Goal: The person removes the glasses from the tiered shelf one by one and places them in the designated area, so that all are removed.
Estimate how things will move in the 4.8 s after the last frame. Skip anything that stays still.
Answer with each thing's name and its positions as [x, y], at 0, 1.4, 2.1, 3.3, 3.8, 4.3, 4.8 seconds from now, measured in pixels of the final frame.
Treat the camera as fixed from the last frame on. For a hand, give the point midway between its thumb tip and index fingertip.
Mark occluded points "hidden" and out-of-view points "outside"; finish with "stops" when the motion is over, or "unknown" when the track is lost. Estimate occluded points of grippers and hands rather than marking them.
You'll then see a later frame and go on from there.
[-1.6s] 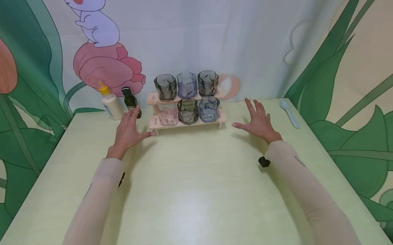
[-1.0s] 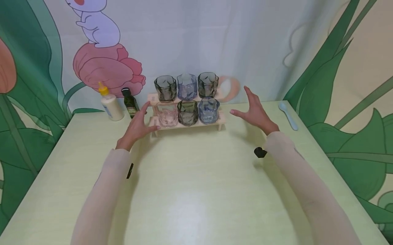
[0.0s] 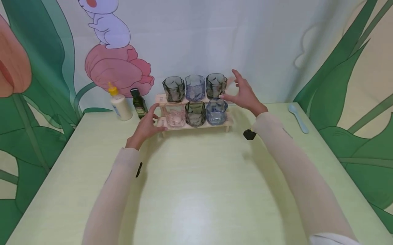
smoky gray faceted glass: [216, 86] [215, 85] [215, 86] [229, 84] [240, 90] [248, 99] [251, 110]
right hand: [224, 86] [210, 85] [210, 86] [223, 83] [233, 88] [242, 97] [244, 106]

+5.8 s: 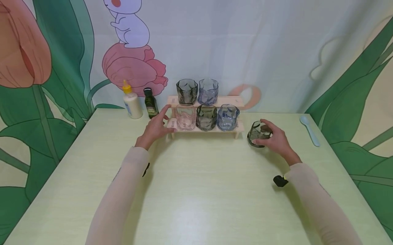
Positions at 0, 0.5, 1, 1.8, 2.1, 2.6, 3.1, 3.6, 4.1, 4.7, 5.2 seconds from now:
pale blue faceted glass: [208, 92] [208, 92] [208, 92] [208, 92] [208, 92] [208, 92] [208, 92] [208, 92] [208, 92] [211, 91] [216, 89]
right hand: [252, 129] [251, 131] [252, 132] [248, 106] [240, 93] [218, 88] [206, 89] [203, 90] [203, 90] [206, 89] [210, 87]

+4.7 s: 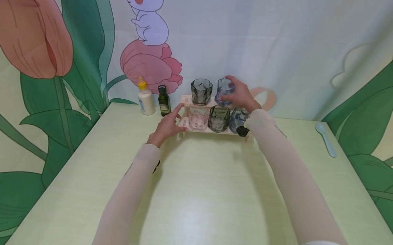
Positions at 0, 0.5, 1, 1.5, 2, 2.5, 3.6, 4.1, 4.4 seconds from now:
pale blue faceted glass: [225, 92] [230, 90] [236, 91] [246, 92] [257, 95] [267, 102] [290, 119] [299, 124] [302, 127]
right hand: [220, 89] [224, 88] [230, 89] [240, 91] [250, 93] [260, 100] [281, 114] [290, 119] [292, 121]

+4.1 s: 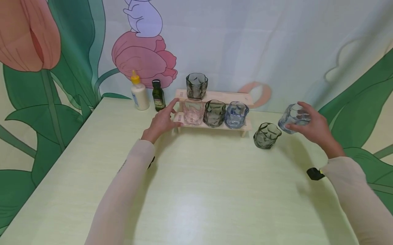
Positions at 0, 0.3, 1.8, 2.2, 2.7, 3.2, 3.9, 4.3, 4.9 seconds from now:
pale blue faceted glass: [294, 119] [296, 121] [289, 137] stops
right hand: [285, 114] [287, 116] [280, 131] [280, 132] [282, 130] [281, 119] [247, 97] [229, 92] [213, 87]

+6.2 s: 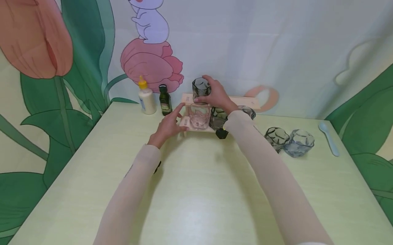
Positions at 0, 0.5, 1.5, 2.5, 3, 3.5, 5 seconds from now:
smoky gray faceted glass: [202, 91] [202, 90] [202, 90] [228, 85] [247, 91] [267, 97] [314, 119]
right hand: [199, 90] [198, 90] [199, 90] [223, 84] [240, 89] [259, 94] [304, 114]

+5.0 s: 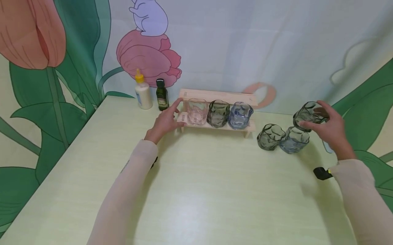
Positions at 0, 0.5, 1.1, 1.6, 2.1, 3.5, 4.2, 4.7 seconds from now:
smoky gray faceted glass: [310, 116] [324, 122] [327, 129] [321, 137] [319, 140] stops
right hand: [300, 111] [312, 116] [315, 122] [309, 129] [307, 132] [311, 114] [274, 103] [257, 105]

